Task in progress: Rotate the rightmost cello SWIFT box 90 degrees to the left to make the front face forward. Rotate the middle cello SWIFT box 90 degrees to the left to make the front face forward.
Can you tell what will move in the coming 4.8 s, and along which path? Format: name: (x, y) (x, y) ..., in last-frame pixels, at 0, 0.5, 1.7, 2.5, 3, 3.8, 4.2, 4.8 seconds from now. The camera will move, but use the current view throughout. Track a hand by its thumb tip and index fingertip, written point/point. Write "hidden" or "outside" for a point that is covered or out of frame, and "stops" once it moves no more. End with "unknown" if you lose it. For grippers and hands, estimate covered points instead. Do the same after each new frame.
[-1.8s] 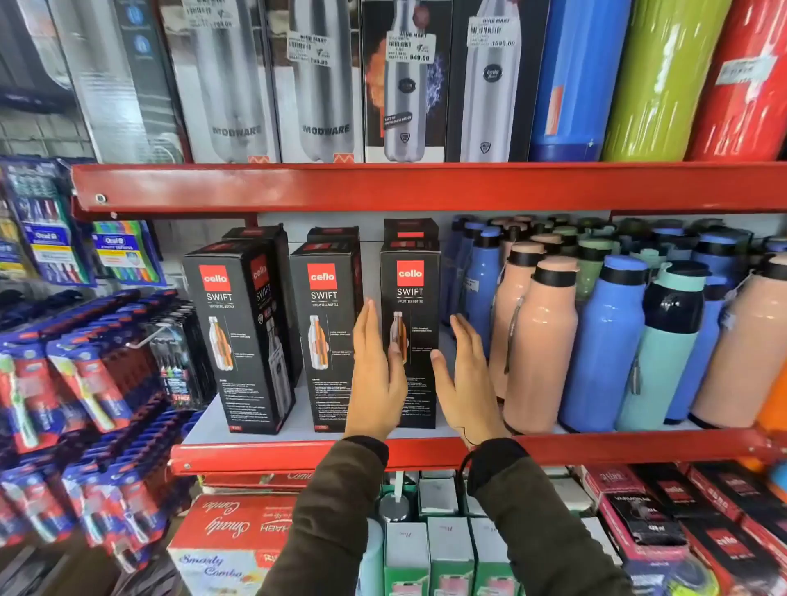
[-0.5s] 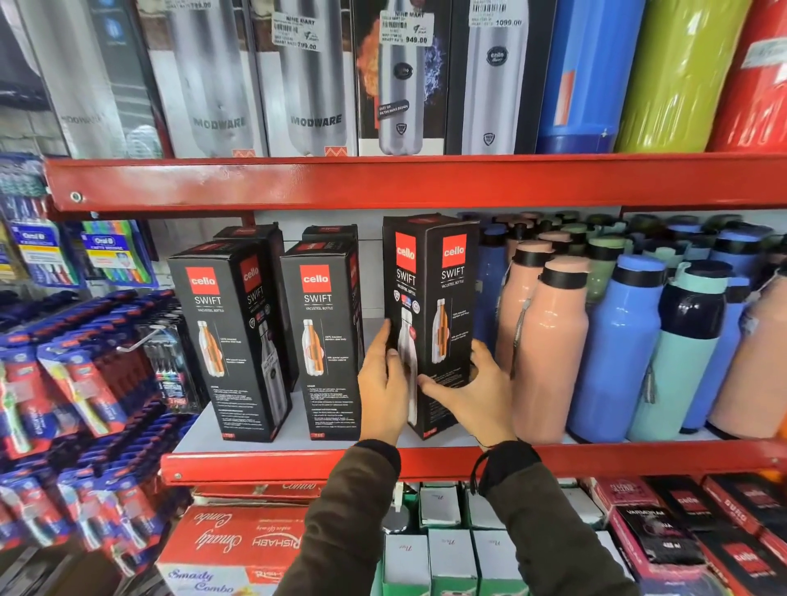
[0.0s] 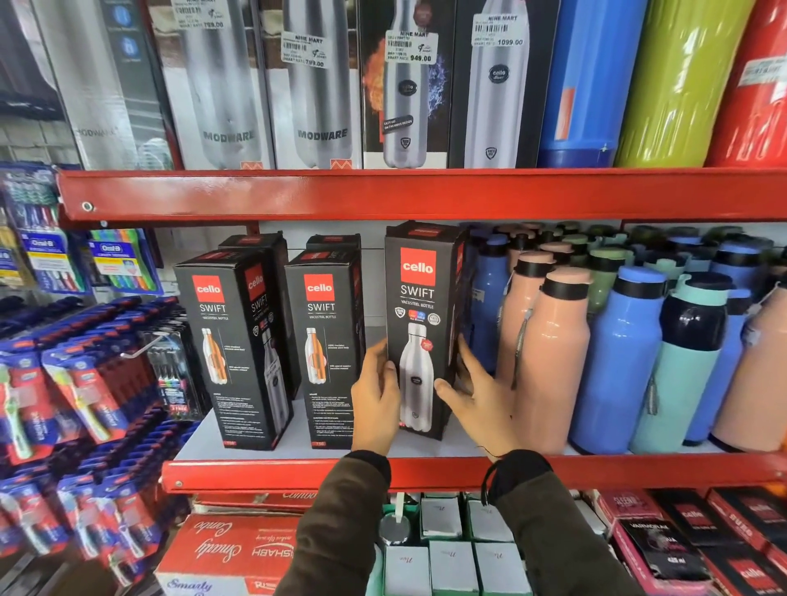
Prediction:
left hand: (386, 366)/(390, 342) (389, 381)/(387, 356) (381, 391)/(367, 360) (289, 375)/(299, 361) (272, 378)/(298, 364) (291, 377)/(297, 359) (301, 389)/(300, 362) (302, 393)/(300, 366)
right hand: (432, 385)/(456, 334) (442, 388)/(445, 349) (440, 392)/(442, 369) (323, 405)/(353, 368) (297, 397)/(353, 351) (332, 388)/(356, 338) (350, 392)/(359, 352) (352, 394)/(360, 357)

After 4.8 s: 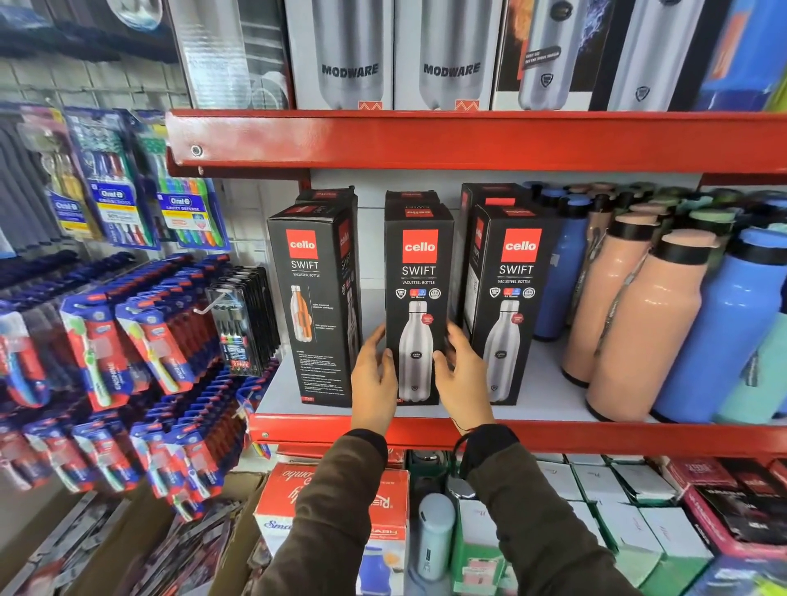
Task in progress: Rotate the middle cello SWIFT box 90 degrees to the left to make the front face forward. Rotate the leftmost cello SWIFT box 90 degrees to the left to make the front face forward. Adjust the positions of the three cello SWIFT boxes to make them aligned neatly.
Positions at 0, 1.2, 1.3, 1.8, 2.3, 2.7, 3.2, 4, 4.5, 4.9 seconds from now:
black cello SWIFT bottle box: (315, 305) (319, 306) (318, 304) (329, 298) (316, 300) (327, 304) (321, 305) (310, 316) stops
left hand: (387, 353)/(382, 326) (273, 337)/(301, 324) (263, 336)/(291, 323) (273, 327)/(280, 312) (277, 336)/(293, 325) (293, 348)/(299, 330) (292, 347)/(296, 329) (281, 360)/(286, 346) (318, 353)/(319, 326) (389, 347)/(377, 329)
right hand: (437, 355)/(443, 319) (329, 368)/(343, 331) (311, 361)/(340, 328) (295, 356)/(348, 319) (312, 354)/(350, 308) (345, 359)/(352, 314) (340, 347)/(351, 322) (333, 361)/(344, 335) (428, 347)/(437, 323) (436, 351)/(446, 337)

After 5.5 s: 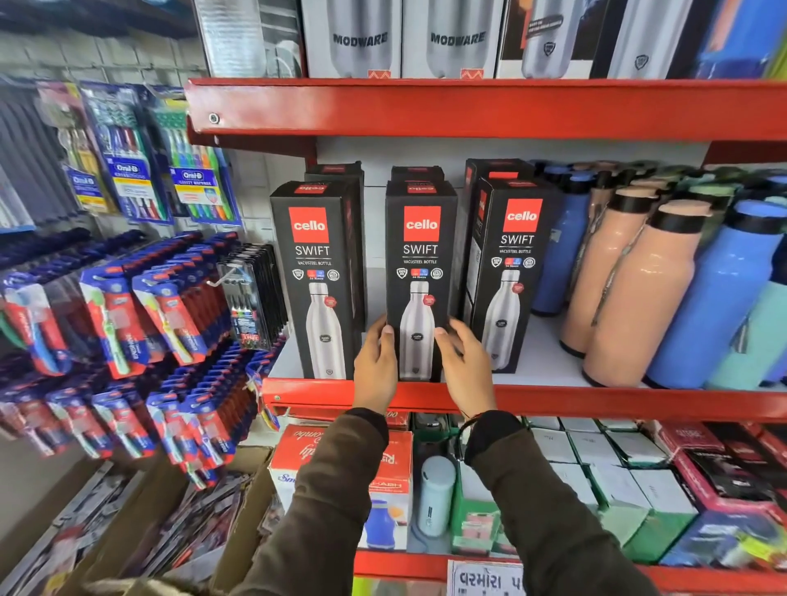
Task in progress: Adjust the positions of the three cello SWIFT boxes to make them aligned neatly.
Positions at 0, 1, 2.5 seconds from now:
left hand: (388, 328)/(386, 316) (389, 337)/(382, 320) (475, 343)/(472, 335)
right hand: (438, 331)/(444, 317) (453, 336)/(456, 321) (524, 342)/(521, 331)

